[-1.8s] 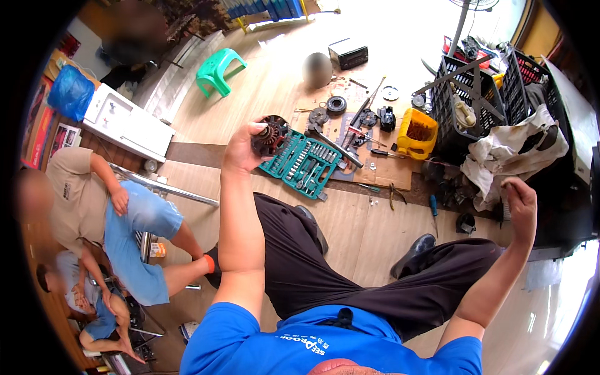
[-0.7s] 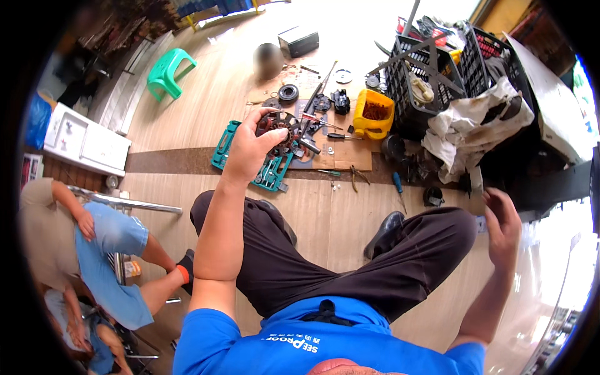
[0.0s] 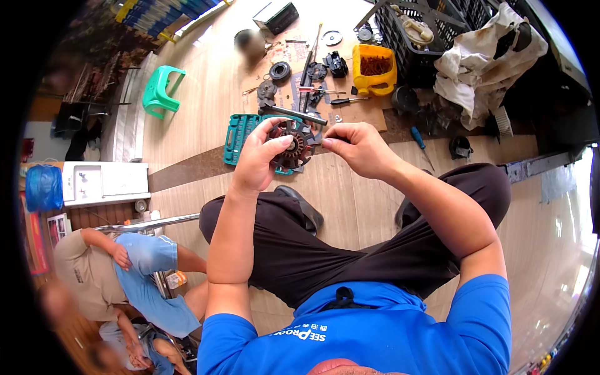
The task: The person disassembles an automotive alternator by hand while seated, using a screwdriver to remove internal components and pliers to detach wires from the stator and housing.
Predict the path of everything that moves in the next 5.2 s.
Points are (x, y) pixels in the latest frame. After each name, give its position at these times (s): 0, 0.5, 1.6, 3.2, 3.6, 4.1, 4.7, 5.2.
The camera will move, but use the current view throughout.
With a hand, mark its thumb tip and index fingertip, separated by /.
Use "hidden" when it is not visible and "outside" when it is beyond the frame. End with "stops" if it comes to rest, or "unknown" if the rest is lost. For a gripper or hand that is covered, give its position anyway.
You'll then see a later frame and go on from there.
round motor armature with copper windings: (290, 146) (297, 141) (303, 140) (291, 143) (278, 139) (293, 133) (273, 124) (293, 129)
left hand: (286, 137)/(290, 120) (266, 116)/(297, 115) (266, 116)/(302, 115) (284, 126)/(292, 116) (276, 120)/(283, 116) (279, 117)/(287, 113) (255, 115)/(264, 111) (279, 117)/(283, 109)
right hand: (324, 143)/(325, 145) (330, 162)/(329, 164) (323, 183)/(321, 185) (333, 151)/(331, 151) (326, 142)/(324, 139) (342, 134)/(337, 131) (327, 181)/(330, 186) (329, 155)/(321, 149)

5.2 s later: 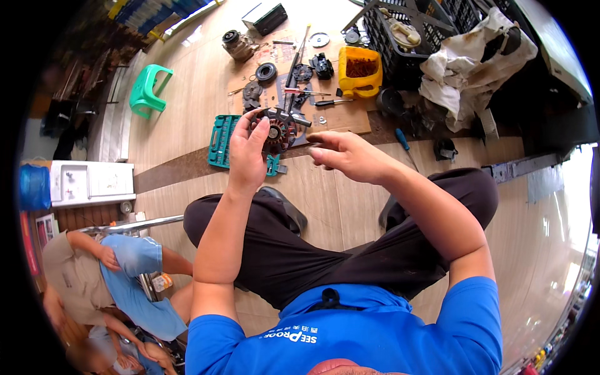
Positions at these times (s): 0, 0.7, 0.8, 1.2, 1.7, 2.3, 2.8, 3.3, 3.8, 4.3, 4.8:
round motor armature with copper windings: (275, 131) (267, 133) (261, 128) (267, 135) (273, 135) (278, 131) (280, 129) (257, 128) (239, 122) (225, 116) (254, 126)
left hand: (262, 119)/(266, 111) (249, 118)/(267, 115) (241, 117)/(259, 114) (253, 120)/(262, 115) (273, 123)/(269, 119) (268, 113)/(274, 114) (276, 116)/(274, 112) (237, 114)/(257, 109) (223, 114)/(232, 111) (209, 110)/(214, 108) (233, 117)/(244, 104)
right hand: (311, 158)/(303, 151) (316, 145)/(316, 154) (311, 163)/(315, 172) (331, 135)/(331, 149) (336, 120)/(336, 135) (324, 152)/(322, 163) (339, 131)/(331, 140) (356, 97)/(355, 104) (322, 219)/(325, 215) (345, 190)/(343, 195) (328, 157)/(316, 138)

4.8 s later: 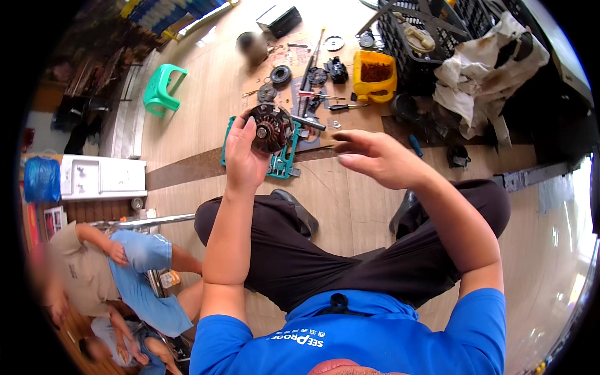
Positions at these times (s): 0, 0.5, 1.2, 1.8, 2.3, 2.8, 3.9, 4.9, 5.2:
round motor armature with copper windings: (269, 128) (294, 141) (293, 139) (298, 154) (312, 167) (315, 174) (316, 164) (305, 145) (303, 145)
left hand: (248, 120)/(259, 107) (294, 144)/(284, 115) (283, 134)/(287, 116) (282, 165)/(292, 123) (306, 183)/(317, 141) (307, 189)/(322, 149) (309, 151)/(322, 135) (291, 138)/(304, 118) (285, 143)/(311, 121)
right hand: (342, 162)/(331, 143) (333, 145)/(330, 152) (337, 142)/(337, 144) (352, 131)/(353, 132) (339, 169)/(335, 161) (343, 157)/(341, 152) (342, 167)/(332, 161) (326, 165)/(311, 152) (318, 179)/(306, 163)

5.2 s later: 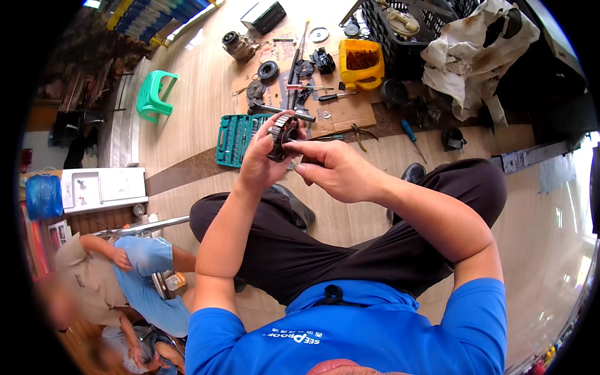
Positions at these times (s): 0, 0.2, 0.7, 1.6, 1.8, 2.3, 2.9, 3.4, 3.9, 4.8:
round motor armature with copper windings: (283, 137) (283, 137) (268, 135) (289, 142) (292, 144) (291, 141) (291, 137) (295, 140) (284, 136) (286, 134)
left hand: (263, 137)/(292, 112) (264, 129)/(287, 113) (287, 153)/(274, 109) (305, 162)/(284, 116) (306, 163)/(289, 117) (308, 162)/(287, 117) (308, 155)/(285, 114) (309, 160)/(291, 116) (302, 149)/(278, 110) (306, 150)/(277, 109)
right hand: (299, 169)/(288, 155) (301, 161)/(291, 154) (324, 155)/(318, 153) (320, 157)/(319, 154) (321, 151)/(318, 149) (323, 141)/(321, 139) (321, 134)/(319, 136) (325, 125)/(322, 131) (323, 151)/(321, 151) (330, 119)/(322, 134)

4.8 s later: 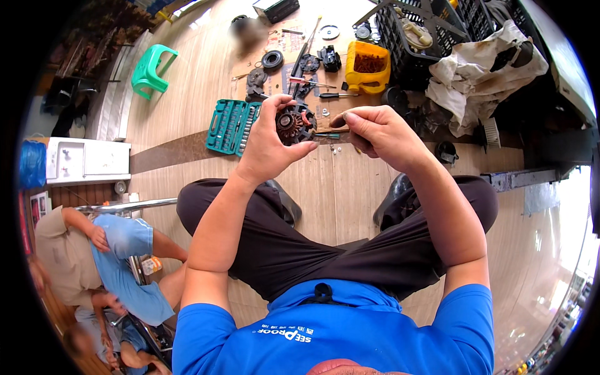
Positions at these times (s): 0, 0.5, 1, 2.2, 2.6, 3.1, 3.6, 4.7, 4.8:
round motor armature with copper windings: (294, 125) (304, 137) (318, 122) (319, 119) (319, 121) (317, 122) (318, 122) (298, 147) (290, 147)
left hand: (312, 144)/(289, 98) (315, 162)/(305, 110) (294, 134)/(273, 86) (295, 125)/(301, 113) (294, 126)/(300, 113) (293, 125)/(300, 110) (292, 123)/(300, 111) (273, 117)/(307, 118) (266, 116)/(301, 115)
right hand: (345, 117)/(333, 130) (347, 114)/(332, 133) (335, 128)/(322, 128) (339, 127)/(325, 125) (335, 133)/(323, 126) (331, 138)/(322, 127) (332, 137)/(322, 127) (351, 109)/(349, 115) (356, 104)/(355, 111)

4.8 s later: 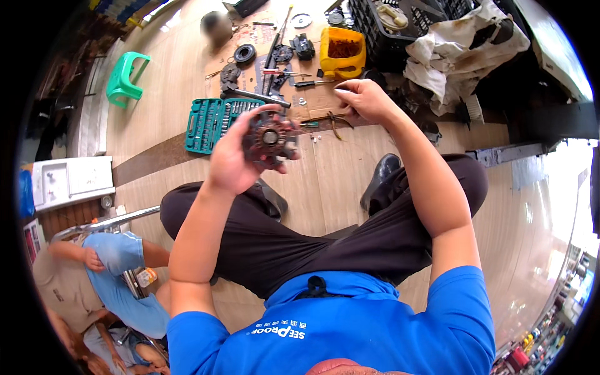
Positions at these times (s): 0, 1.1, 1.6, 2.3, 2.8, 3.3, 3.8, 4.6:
round motor armature with copper windings: (270, 140) (261, 126) (269, 119) (269, 118) (266, 117) (260, 112) (273, 115) (284, 121)
pliers with worn yellow handles: (337, 123) (352, 89) (311, 127) (309, 136) (306, 136) (301, 148) (324, 119) (320, 120)
left hand: (243, 110)/(280, 106) (236, 118)/(255, 105) (245, 111)/(257, 98) (253, 116)/(254, 96) (252, 116)/(252, 95) (242, 107)/(249, 90) (271, 123)/(259, 89) (304, 155)/(265, 96)
right hand: (336, 90)/(335, 97) (351, 83)/(347, 83) (315, 143)/(315, 124) (307, 152)/(323, 143) (305, 152)/(321, 143) (304, 164)/(313, 147) (305, 130)/(306, 135) (302, 135)/(299, 138)

